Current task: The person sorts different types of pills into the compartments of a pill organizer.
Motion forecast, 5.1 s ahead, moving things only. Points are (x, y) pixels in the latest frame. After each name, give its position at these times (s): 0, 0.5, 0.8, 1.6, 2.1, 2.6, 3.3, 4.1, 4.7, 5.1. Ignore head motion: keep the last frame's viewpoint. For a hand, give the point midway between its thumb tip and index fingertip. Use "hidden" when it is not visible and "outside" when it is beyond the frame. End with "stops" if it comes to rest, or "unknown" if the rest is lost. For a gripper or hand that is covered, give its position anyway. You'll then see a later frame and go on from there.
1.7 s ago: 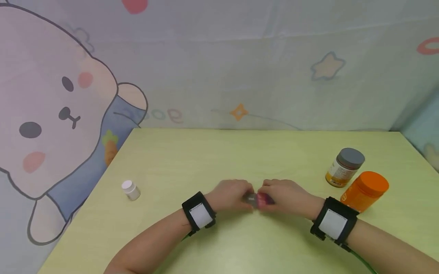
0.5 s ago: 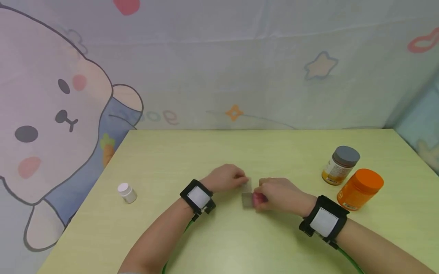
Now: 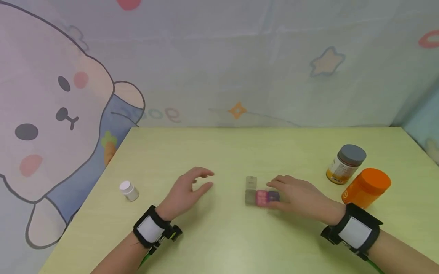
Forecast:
small white pill bottle: (130, 193) (130, 193) (131, 191) (202, 207) (246, 228) (264, 229) stops
white bottle cap: (126, 186) (126, 186) (127, 185) (201, 201) (247, 222) (265, 225) stops
left hand: (219, 175) (141, 179) (143, 185) (214, 202) (254, 223) (268, 228) stops
right hand: (270, 192) (278, 197) (279, 197) (280, 202) (273, 213) (265, 222) (266, 217) (266, 221) (269, 217) (269, 221)

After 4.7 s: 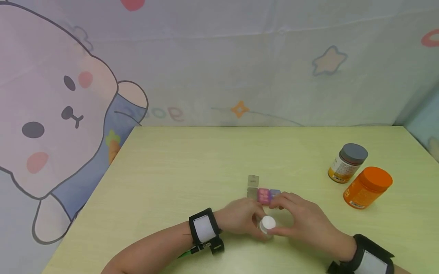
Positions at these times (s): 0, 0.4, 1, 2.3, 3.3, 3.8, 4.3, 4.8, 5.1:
small white pill bottle: (266, 228) (266, 228) (266, 227) (266, 228) (266, 228) (267, 229) (271, 198) (264, 192) (262, 191)
white bottle cap: (269, 222) (268, 222) (268, 223) (303, 205) (301, 219) stops
left hand: (269, 227) (268, 227) (267, 225) (269, 227) (250, 197) (257, 191) stops
right hand: (271, 215) (271, 219) (263, 219) (299, 201) (284, 212) (269, 222) (269, 195) (266, 189) (263, 189)

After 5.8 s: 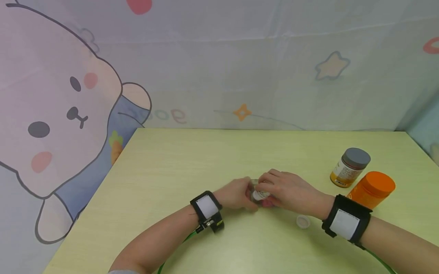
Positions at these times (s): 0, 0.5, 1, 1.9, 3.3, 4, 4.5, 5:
small white pill bottle: (262, 195) (262, 194) (261, 194) (271, 191) (265, 231) stops
white bottle cap: (303, 221) (303, 221) (303, 221) (303, 221) (302, 220) (278, 211) (265, 224) (267, 225)
left hand: (258, 195) (258, 195) (258, 195) (258, 195) (269, 226) (269, 228) stops
right hand: (264, 192) (265, 191) (264, 192) (272, 188) (296, 218) (273, 207) (272, 221) (272, 222)

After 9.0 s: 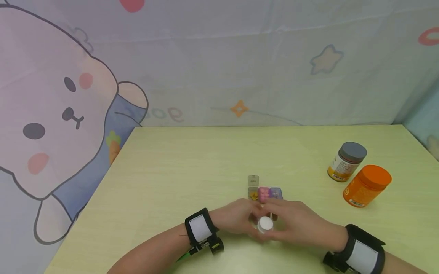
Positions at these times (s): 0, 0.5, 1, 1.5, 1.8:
small white pill bottle: (264, 228) (264, 227) (278, 228) (315, 197) (317, 184)
white bottle cap: (265, 223) (265, 223) (280, 223) (319, 190) (322, 178)
left hand: (268, 226) (267, 227) (264, 215) (250, 200) unknown
right hand: (264, 218) (266, 220) (280, 220) (314, 190) (316, 178)

